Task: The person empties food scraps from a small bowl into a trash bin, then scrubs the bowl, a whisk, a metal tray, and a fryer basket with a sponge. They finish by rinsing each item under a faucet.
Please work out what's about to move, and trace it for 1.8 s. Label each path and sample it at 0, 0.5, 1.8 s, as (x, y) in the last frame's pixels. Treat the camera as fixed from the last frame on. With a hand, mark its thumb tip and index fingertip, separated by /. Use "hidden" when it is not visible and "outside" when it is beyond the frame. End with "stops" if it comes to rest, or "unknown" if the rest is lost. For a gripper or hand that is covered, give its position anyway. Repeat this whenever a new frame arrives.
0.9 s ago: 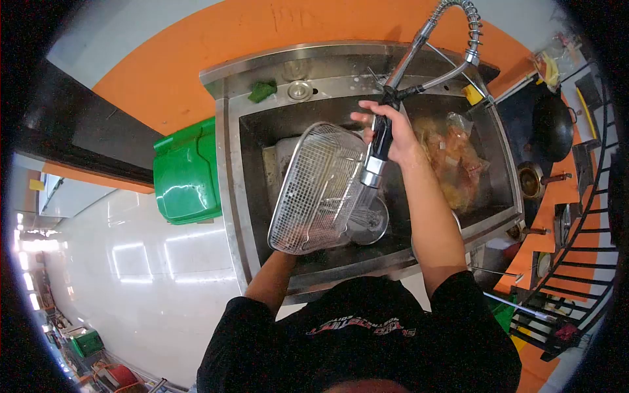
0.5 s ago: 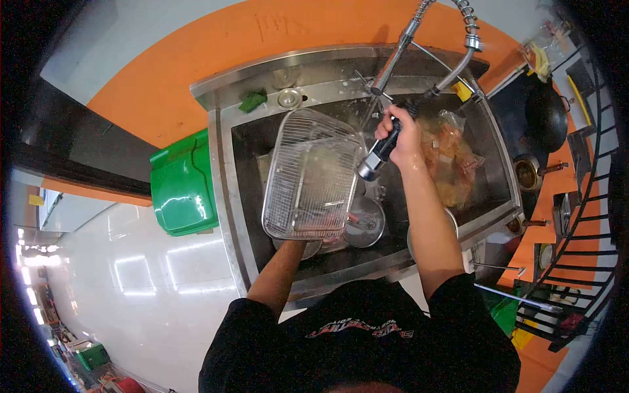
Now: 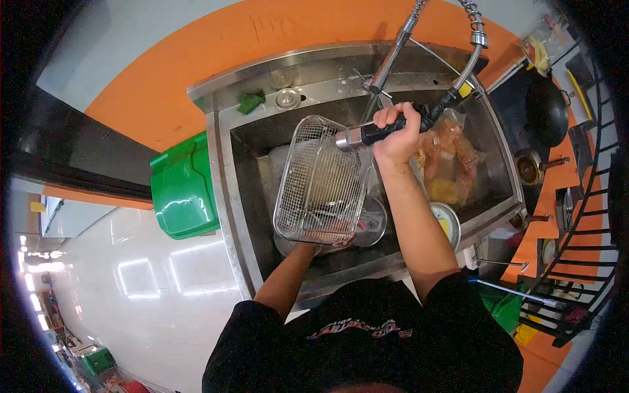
black and chrome faucet spray head: (378, 131) (370, 157) (385, 116)
left hand: (343, 209)/(350, 225) (355, 206)/(361, 216) (329, 208)/(335, 204)
right hand: (407, 101)/(400, 109) (383, 120)/(381, 126) (418, 89)/(409, 97)

